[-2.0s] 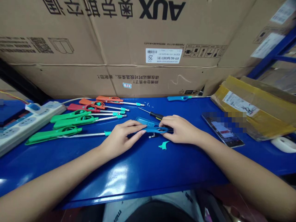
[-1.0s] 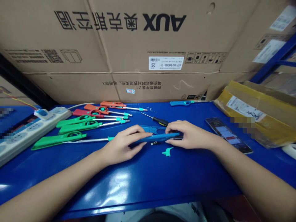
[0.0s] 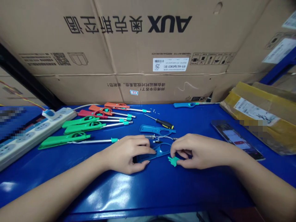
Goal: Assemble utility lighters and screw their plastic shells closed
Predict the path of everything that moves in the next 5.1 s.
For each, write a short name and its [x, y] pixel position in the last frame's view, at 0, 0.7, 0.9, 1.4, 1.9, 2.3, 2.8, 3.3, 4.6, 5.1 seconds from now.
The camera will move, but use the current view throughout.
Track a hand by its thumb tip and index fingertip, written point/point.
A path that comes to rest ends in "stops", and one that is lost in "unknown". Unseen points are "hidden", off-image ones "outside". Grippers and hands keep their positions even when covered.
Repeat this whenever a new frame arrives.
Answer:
blue plastic lighter shell half: [155, 153] [164, 161] stops
teal plastic trigger: [173, 161] [169, 141] [169, 141] [169, 141] [169, 141] [169, 141] [170, 139] hidden hidden [172, 141]
lighter fuel tank with wires and metal tube: [156, 138] [158, 138] [159, 138] [158, 138] [158, 137] [159, 137] [158, 138] [159, 137] [160, 141] [160, 147]
left hand: [148, 161]/[157, 156] [146, 142]/[151, 135] [145, 140]/[148, 139] [146, 140]/[149, 136] [148, 141]/[147, 139] [152, 146]/[152, 144] [151, 143]/[153, 137] [150, 139]/[152, 136] [152, 144]/[156, 140] [153, 150]/[158, 147]
right hand: [179, 161]/[177, 162] [182, 142]/[181, 140] [183, 138]/[183, 138] [183, 137]/[182, 137] [182, 145]/[184, 144] [173, 134]/[171, 131] [166, 138]/[167, 137] [168, 139]/[169, 139] [168, 142]/[171, 143] [174, 141]/[169, 140]

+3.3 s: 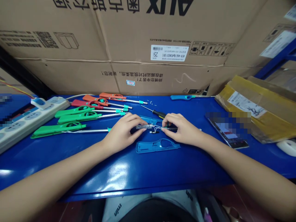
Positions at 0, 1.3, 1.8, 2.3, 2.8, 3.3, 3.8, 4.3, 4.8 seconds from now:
teal plastic trigger: hidden hidden [167, 129] [171, 123] hidden hidden hidden hidden hidden
lighter fuel tank with wires and metal tube: [154, 127] [156, 131] [156, 136] [157, 132] [156, 129] [155, 127] [156, 133] stops
left hand: [146, 129]/[148, 126] [147, 134]/[151, 130] [149, 138]/[153, 136] [147, 134]/[152, 131] [147, 132]/[151, 127] [146, 131]/[150, 126] [148, 137]/[154, 133] [148, 134]/[152, 130] [148, 134]/[151, 132]
right hand: [163, 129]/[165, 129] [163, 132]/[166, 133] [169, 131]/[164, 131] [171, 123]/[170, 124] [163, 129]/[165, 130] [165, 125]/[161, 129] [164, 127]/[165, 129] [170, 134]/[166, 132] [163, 137]/[162, 133]

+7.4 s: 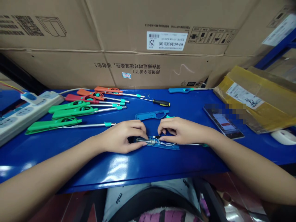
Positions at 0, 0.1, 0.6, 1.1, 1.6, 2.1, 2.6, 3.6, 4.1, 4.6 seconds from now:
blue plastic lighter shell half: [158, 144] [158, 144] [158, 141] [158, 141] [158, 141] [159, 140] [159, 140] [156, 136] stops
left hand: [145, 144]/[150, 143] [145, 143]/[150, 142] [147, 140]/[148, 139] [147, 139]/[149, 139] [145, 143]/[151, 143] [147, 139]/[155, 136] [147, 138]/[153, 137] [149, 140]/[154, 137] [149, 140]/[159, 132] [148, 141]/[159, 137]
right hand: [162, 140]/[160, 137] [161, 140]/[160, 138] [162, 134]/[160, 136] [161, 134]/[160, 135] [162, 134]/[160, 135] [162, 132]/[161, 133] [162, 133]/[161, 133] [163, 133]/[164, 134] [165, 133]/[167, 134] [162, 133]/[165, 133]

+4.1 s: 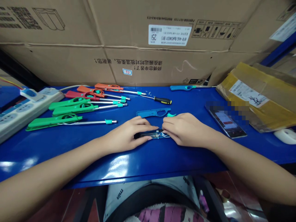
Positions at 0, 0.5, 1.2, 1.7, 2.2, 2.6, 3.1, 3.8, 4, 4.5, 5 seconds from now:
blue plastic lighter shell half: [159, 134] [157, 134] [157, 132] [156, 127] [157, 129] [157, 130] [158, 131] [158, 133] [158, 133] [157, 132] [155, 127]
lighter fuel tank with wires and metal tube: [157, 135] [156, 135] [156, 133] [154, 129] [155, 131] [155, 132] [158, 134] [159, 137] [159, 137] [159, 135] [154, 129]
left hand: [150, 138]/[160, 130] [149, 139]/[160, 135] [146, 137]/[155, 133] [143, 132]/[151, 129] [144, 135]/[152, 131] [146, 138]/[152, 131] [146, 141]/[160, 134] [145, 145]/[160, 139] [146, 145]/[160, 139] [145, 141]/[160, 136] [147, 134]/[157, 121]
right hand: [166, 130]/[168, 132] [163, 131]/[166, 130] [161, 124]/[164, 125] [163, 128]/[164, 127] [167, 130]/[166, 130] [168, 130]/[167, 131] [168, 132]/[169, 135] [167, 137]/[166, 136] [165, 140]/[163, 139] [166, 137]/[163, 135] [160, 131]/[160, 126]

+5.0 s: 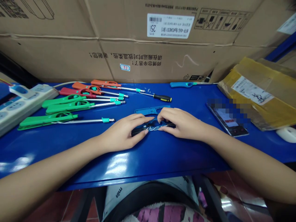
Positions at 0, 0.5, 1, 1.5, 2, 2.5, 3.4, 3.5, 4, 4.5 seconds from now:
teal plastic trigger: hidden hidden hidden hidden [169, 112] [171, 119] [156, 125] [157, 125] [154, 127] [152, 129]
left hand: [146, 133]/[156, 119] [147, 128]/[155, 119] [148, 129]/[156, 118] [147, 129]/[157, 119] [146, 126]/[157, 118] stops
right hand: [159, 129]/[160, 124] [159, 129]/[157, 128] [160, 130]/[161, 132] [159, 130]/[161, 127] [171, 114]/[168, 111] [169, 123]/[166, 117] [157, 130]/[154, 122] [157, 130]/[156, 123] [155, 131]/[154, 126] [154, 131]/[153, 129]

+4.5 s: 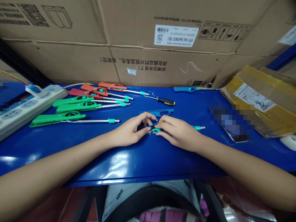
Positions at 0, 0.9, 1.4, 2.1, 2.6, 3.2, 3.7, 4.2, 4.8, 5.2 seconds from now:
blue plastic lighter shell half: [153, 128] [154, 126] [155, 124] [156, 124] [157, 121] [158, 121] [158, 123] [159, 124] [158, 127] [158, 127]
teal plastic trigger: [157, 130] [160, 127] [159, 125] [159, 126] [160, 122] [160, 122] [159, 123] [156, 125] stops
lighter fuel tank with wires and metal tube: [152, 131] [153, 130] [154, 128] [154, 128] [154, 125] [154, 126] [155, 127] [156, 130] [157, 131] [158, 130]
left hand: [151, 128]/[157, 121] [152, 127]/[157, 118] [153, 125]/[155, 116] [154, 126]/[158, 117] [153, 123]/[154, 113] [154, 125]/[154, 114] [153, 125]/[154, 115] [156, 127]/[154, 126] [154, 128]/[156, 121] [152, 134]/[160, 128]
right hand: [158, 133]/[156, 131] [157, 133]/[158, 126] [159, 124]/[159, 125] [160, 121]/[163, 125] [168, 123]/[168, 122] [169, 123]/[167, 124] [165, 124]/[162, 117] [162, 128]/[158, 118] [169, 136]/[170, 128] [170, 130]/[172, 130]

